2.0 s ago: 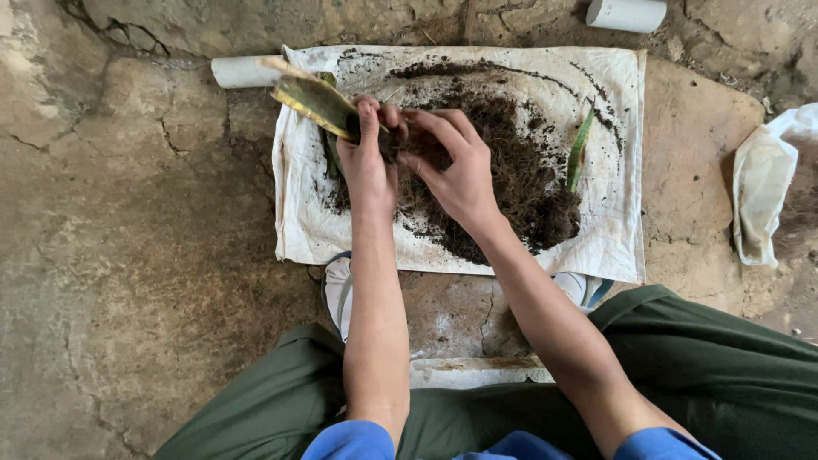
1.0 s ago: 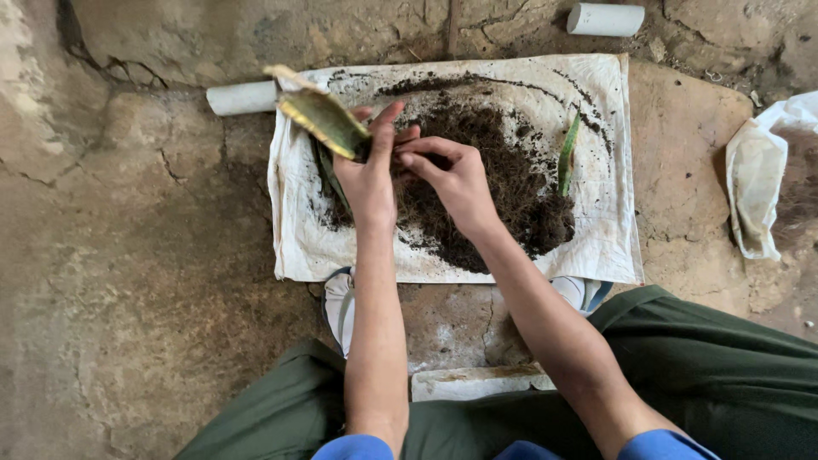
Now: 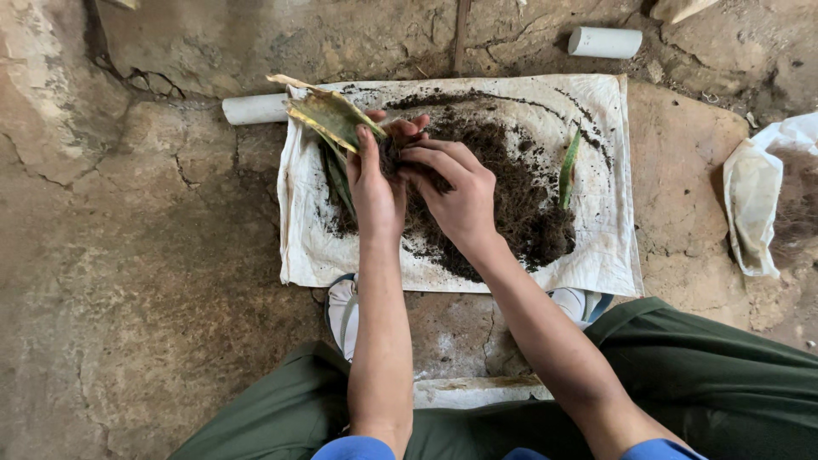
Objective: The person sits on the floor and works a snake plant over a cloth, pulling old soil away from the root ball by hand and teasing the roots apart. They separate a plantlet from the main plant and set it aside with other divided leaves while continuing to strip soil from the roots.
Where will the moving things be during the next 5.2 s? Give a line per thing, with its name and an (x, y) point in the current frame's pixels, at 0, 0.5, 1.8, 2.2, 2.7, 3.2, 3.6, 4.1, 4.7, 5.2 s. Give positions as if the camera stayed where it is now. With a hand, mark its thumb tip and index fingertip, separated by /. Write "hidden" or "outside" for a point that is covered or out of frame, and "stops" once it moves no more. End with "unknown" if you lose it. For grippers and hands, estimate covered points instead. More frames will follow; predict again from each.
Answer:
yellow-edged snake plant cutting: (332, 118) (446, 124) (382, 143) (348, 146) (364, 155) (412, 154) (430, 162) stops
small dark soil clump: (390, 153) hidden (682, 175) (682, 175) (682, 175) (682, 175) (682, 175) (690, 170) (702, 165) (467, 158)
left hand: (358, 132)/(382, 117) (465, 141)/(487, 132) (400, 144)/(410, 140) (360, 144)/(379, 148) (375, 150)/(393, 159) (428, 167)/(432, 158) (437, 194)/(424, 170) (627, 201)/(633, 180) (689, 171)/(700, 141) (488, 171)/(485, 136)
right hand: (405, 172)/(408, 149) (371, 212)/(363, 196) (417, 185)/(420, 170) (399, 206)/(389, 187) (428, 194)/(414, 169) (576, 127)/(575, 118) (572, 129)/(562, 118) (663, 145)/(681, 126) (674, 150)/(681, 137) (472, 157)/(472, 127)

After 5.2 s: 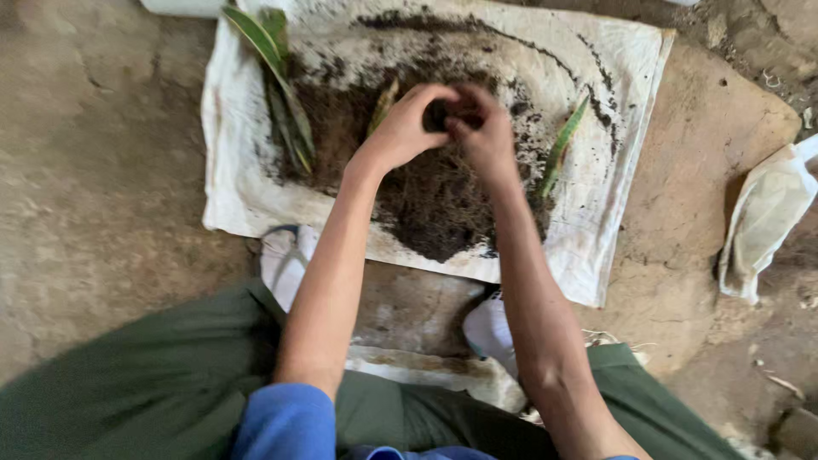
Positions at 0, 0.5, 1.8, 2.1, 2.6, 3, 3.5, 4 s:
yellow-edged snake plant cutting: (383, 107) (379, 125) (395, 131) (420, 123) (407, 114) (412, 114) (388, 107) (425, 93)
small dark soil clump: (438, 115) (421, 167) (447, 170) (461, 173) (458, 172) (469, 169) (444, 164) (458, 164)
left hand: (462, 135)/(465, 90) (402, 131)/(393, 121) (413, 130)/(420, 122) (439, 122)/(443, 113) (428, 118)/(429, 110) (438, 125)/(442, 115) (385, 116)/(433, 76) (437, 133)/(471, 101)
right hand: (447, 113)/(455, 72) (399, 158)/(405, 137) (433, 153)/(447, 148) (471, 165)/(477, 150) (452, 188)/(463, 159) (468, 184)/(475, 159) (446, 171)/(460, 139) (462, 172)/(474, 146)

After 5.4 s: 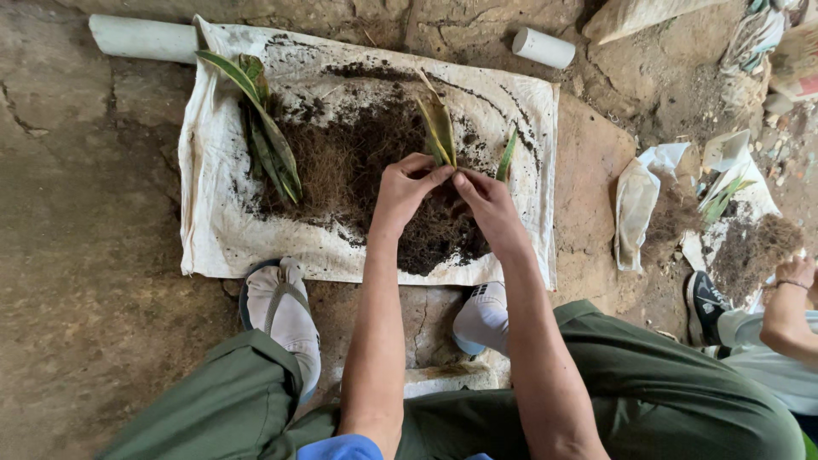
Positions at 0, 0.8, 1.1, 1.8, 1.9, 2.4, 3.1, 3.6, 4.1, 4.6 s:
yellow-edged snake plant cutting: (438, 128) (435, 130) (447, 133) (450, 126) (450, 129) (476, 137) (403, 131) (389, 132) (452, 138) (447, 118)
small dark soil clump: hidden (449, 181) (454, 187) (455, 185) (461, 184) (469, 189) (456, 169) (443, 170) (447, 170) (451, 170)
left hand: (449, 172)/(447, 162) (445, 167)/(443, 159) (449, 169)/(450, 162) (450, 165)/(452, 154) (452, 168)/(455, 159) (470, 165)/(470, 154) (442, 148)/(442, 133) (424, 149)/(429, 134) (451, 165)/(457, 148) (443, 162)/(463, 139)
right hand: (458, 178)/(448, 177) (459, 190)/(450, 174) (458, 186)/(448, 179) (475, 169)/(448, 176) (488, 168)/(449, 176) (484, 169)/(469, 165) (468, 177)/(475, 153) (450, 179)/(453, 158) (445, 183)/(446, 168) (448, 181)/(463, 155)

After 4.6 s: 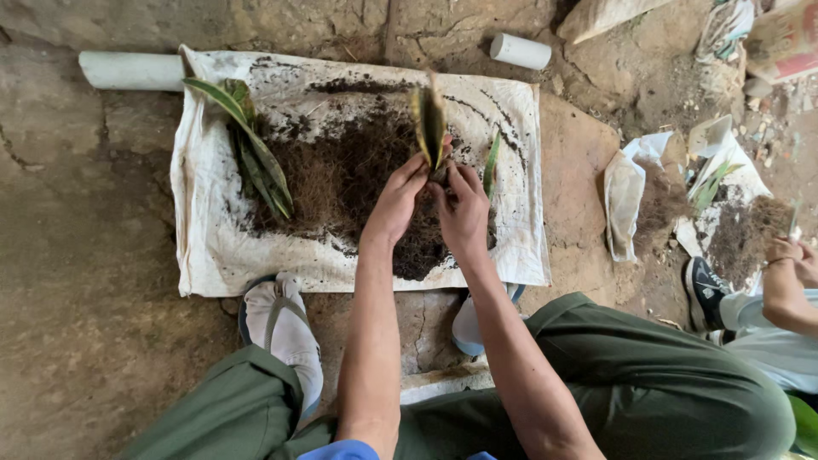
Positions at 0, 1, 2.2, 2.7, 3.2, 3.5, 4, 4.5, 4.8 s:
yellow-edged snake plant cutting: (429, 125) (429, 134) (379, 150) (365, 155) (356, 156) (356, 159) (373, 149) (359, 147) (337, 150)
small dark soil clump: (437, 175) (434, 179) (433, 173) (427, 169) (419, 171) (420, 175) (438, 174) hidden hidden
left hand: (428, 167)/(446, 144) (420, 171)/(426, 159) (427, 165)/(414, 155) (416, 169)/(410, 153) (405, 180)/(399, 163) (409, 179)/(400, 161) (430, 165)/(423, 150) (406, 166)/(408, 153) (389, 157)/(389, 153)
right hand: (435, 186)/(447, 160) (430, 189)/(437, 166) (430, 194)/(434, 147) (424, 180)/(434, 152) (416, 189)/(428, 158) (418, 190)/(430, 160) (427, 186)/(442, 148) (414, 182)/(420, 173) (400, 191)/(414, 172)

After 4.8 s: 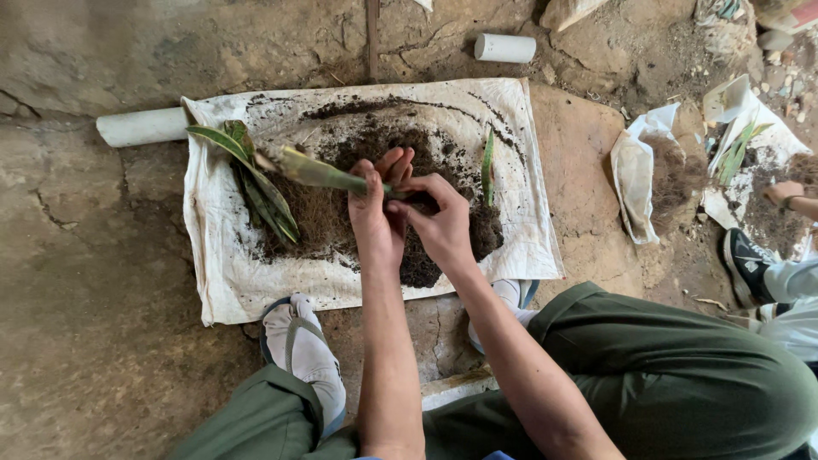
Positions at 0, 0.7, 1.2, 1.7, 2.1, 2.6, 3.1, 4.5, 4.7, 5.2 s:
yellow-edged snake plant cutting: (325, 175) (317, 172) (277, 176) (270, 179) (281, 169) (277, 176) (277, 180) (281, 181) (294, 174) (288, 173)
left hand: (374, 175)/(375, 171) (360, 182)/(366, 168) (299, 192)/(327, 192) (281, 199)/(320, 187) (292, 191)/(323, 175) (296, 181)/(310, 176) (306, 189)/(295, 178) (302, 191)/(304, 174) (313, 188)/(319, 168) (313, 181)/(329, 177)
right hand: (394, 204)/(404, 184) (388, 220)/(392, 201) (417, 192)/(415, 196) (414, 189)/(413, 193) (410, 190)/(409, 195) (450, 174)/(446, 176) (440, 198)/(445, 185) (406, 188)/(405, 177) (360, 209)/(356, 195) (367, 218)/(350, 210)

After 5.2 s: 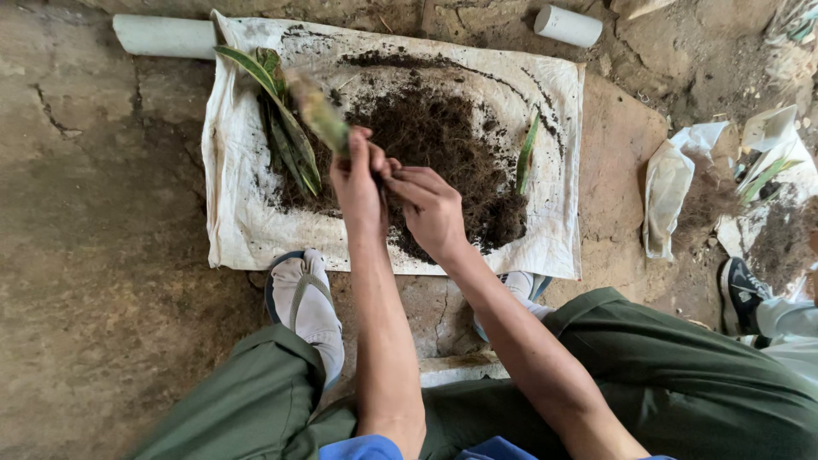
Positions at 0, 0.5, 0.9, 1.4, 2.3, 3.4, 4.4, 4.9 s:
yellow-edged snake plant cutting: (325, 120) (280, 141) (289, 138) (301, 140) (321, 128) (312, 131) stops
left hand: (351, 134)/(367, 132) (296, 147)/(324, 152) (304, 148)/(331, 147) (303, 151)/(339, 128) (328, 145)/(364, 134) (317, 140)/(345, 132) stops
right hand: (400, 184)/(385, 173) (489, 126)/(480, 115) (428, 162)/(423, 151) (377, 200)/(373, 181) (381, 213)/(375, 197) (446, 184)/(442, 168) (459, 180)/(455, 158) (452, 197)/(460, 169)

